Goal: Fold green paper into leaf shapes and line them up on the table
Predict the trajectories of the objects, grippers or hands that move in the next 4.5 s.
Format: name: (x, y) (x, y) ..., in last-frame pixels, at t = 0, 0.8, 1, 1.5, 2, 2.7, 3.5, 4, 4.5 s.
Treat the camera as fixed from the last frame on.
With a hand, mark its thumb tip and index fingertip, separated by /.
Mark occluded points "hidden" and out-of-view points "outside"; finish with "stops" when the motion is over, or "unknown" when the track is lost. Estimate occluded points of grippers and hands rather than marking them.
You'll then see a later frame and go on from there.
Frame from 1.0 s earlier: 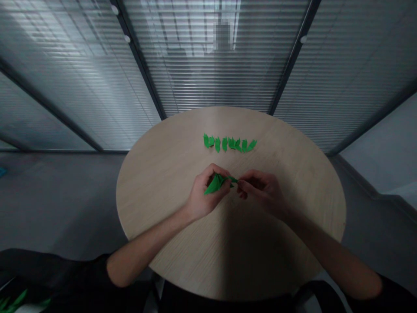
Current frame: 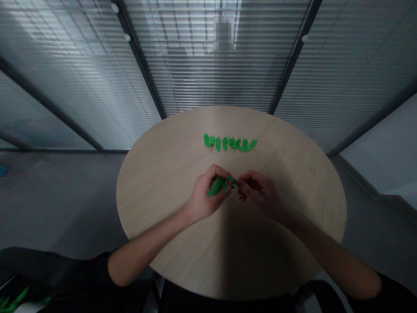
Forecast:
folded green paper: (220, 184) (224, 186) (224, 186) (225, 186) (230, 183) (236, 183) (235, 177) (235, 177) (233, 180)
left hand: (231, 185)/(226, 182) (232, 189)/(231, 183) (232, 189)/(231, 183) (234, 194)/(232, 181) (231, 195)/(235, 176) (233, 190)/(244, 175) (236, 188)/(229, 182) (231, 186)/(231, 187) (225, 177)/(224, 184)
right hand: (237, 183)/(237, 188) (236, 183)/(236, 188) (235, 183)/(236, 190) (237, 182)/(236, 187) (237, 182)/(238, 189) (238, 187)/(237, 186) (239, 180)/(238, 183) (239, 183)/(240, 189) (243, 185)/(243, 165)

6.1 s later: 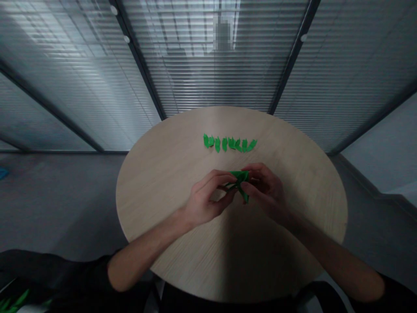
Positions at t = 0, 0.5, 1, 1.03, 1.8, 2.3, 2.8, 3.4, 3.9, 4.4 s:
left hand: (234, 191)/(238, 183) (233, 188)/(232, 181) (233, 181)/(230, 178) (233, 181)/(230, 178) (230, 179)/(226, 177) (233, 183)/(233, 181) (234, 184)/(233, 182) (230, 187)/(234, 187) (231, 189)/(235, 186) (233, 189)/(229, 187)
right hand: (241, 184)/(243, 174) (239, 187)/(240, 175) (239, 187)/(241, 172) (240, 187)/(241, 172) (238, 190)/(238, 172) (237, 189)/(239, 180) (239, 188)/(239, 182) (242, 187)/(240, 185) stops

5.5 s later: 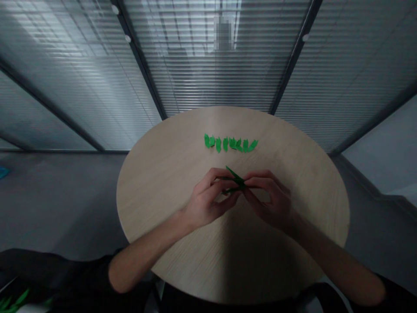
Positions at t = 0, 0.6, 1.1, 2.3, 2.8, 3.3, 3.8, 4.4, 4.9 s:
left hand: (237, 194)/(239, 187) (234, 192)/(242, 188) (229, 195)/(243, 185) (234, 191)/(237, 185) (234, 189)/(236, 184) (233, 187)/(235, 185) (234, 187)/(234, 185) (235, 187)/(234, 184) (232, 185)/(232, 180)
right hand: (244, 189)/(244, 187) (242, 188)/(248, 175) (243, 184)/(243, 178) (240, 187)/(238, 182) (240, 185)/(239, 182) (241, 186)/(239, 182) (243, 185)/(240, 185) stops

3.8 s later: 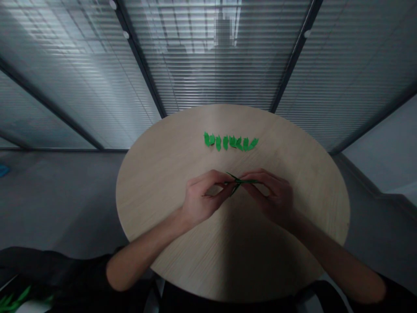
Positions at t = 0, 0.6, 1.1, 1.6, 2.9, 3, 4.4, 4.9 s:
left hand: (234, 185)/(234, 184) (236, 185)/(234, 182) (233, 183)/(233, 179) (232, 184)/(232, 182) (230, 183)/(231, 181) (231, 184)/(232, 182) (227, 178)/(228, 176) (233, 180)/(230, 179)
right hand: (243, 184)/(241, 183) (244, 183)/(243, 184) (244, 182)/(242, 183) (246, 182)/(244, 184) (245, 180)/(243, 180) (245, 181)/(243, 181) (245, 183)/(240, 170) (242, 190)/(235, 176)

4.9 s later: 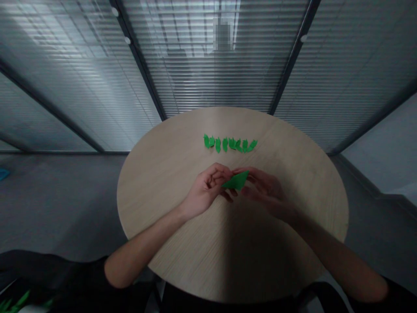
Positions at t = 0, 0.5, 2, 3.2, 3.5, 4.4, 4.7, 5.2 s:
folded green paper: (237, 181) (234, 178) (237, 181) (241, 177) (243, 178) stops
right hand: (241, 190)/(234, 176) (240, 177)/(237, 172) (244, 183)/(238, 183) (243, 179)/(243, 182) (243, 179)/(246, 181) (246, 180)/(250, 181) stops

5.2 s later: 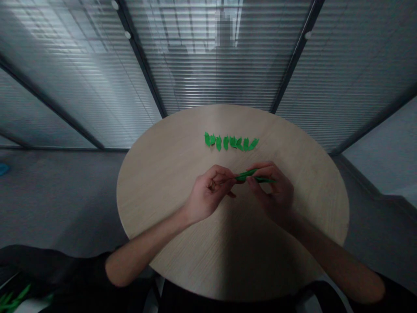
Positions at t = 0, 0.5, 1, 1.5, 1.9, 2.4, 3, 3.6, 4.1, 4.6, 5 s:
left hand: (238, 181)/(231, 181) (238, 184)/(234, 178) (242, 187)/(236, 177) (243, 189)/(243, 181) (243, 190)/(243, 183) (238, 189)/(242, 183) (241, 188)/(239, 183) (238, 182)/(232, 178) (237, 184)/(231, 179) (234, 182)/(233, 181) (235, 184)/(234, 183)
right hand: (249, 178)/(252, 180) (248, 177)/(253, 181) (245, 180)/(250, 182) (244, 182)/(249, 185) (245, 181)/(252, 179) (245, 182)/(251, 175) (243, 182)/(249, 176) (242, 180)/(246, 173) (239, 181)/(243, 177) (237, 188)/(248, 176) (240, 187)/(245, 182)

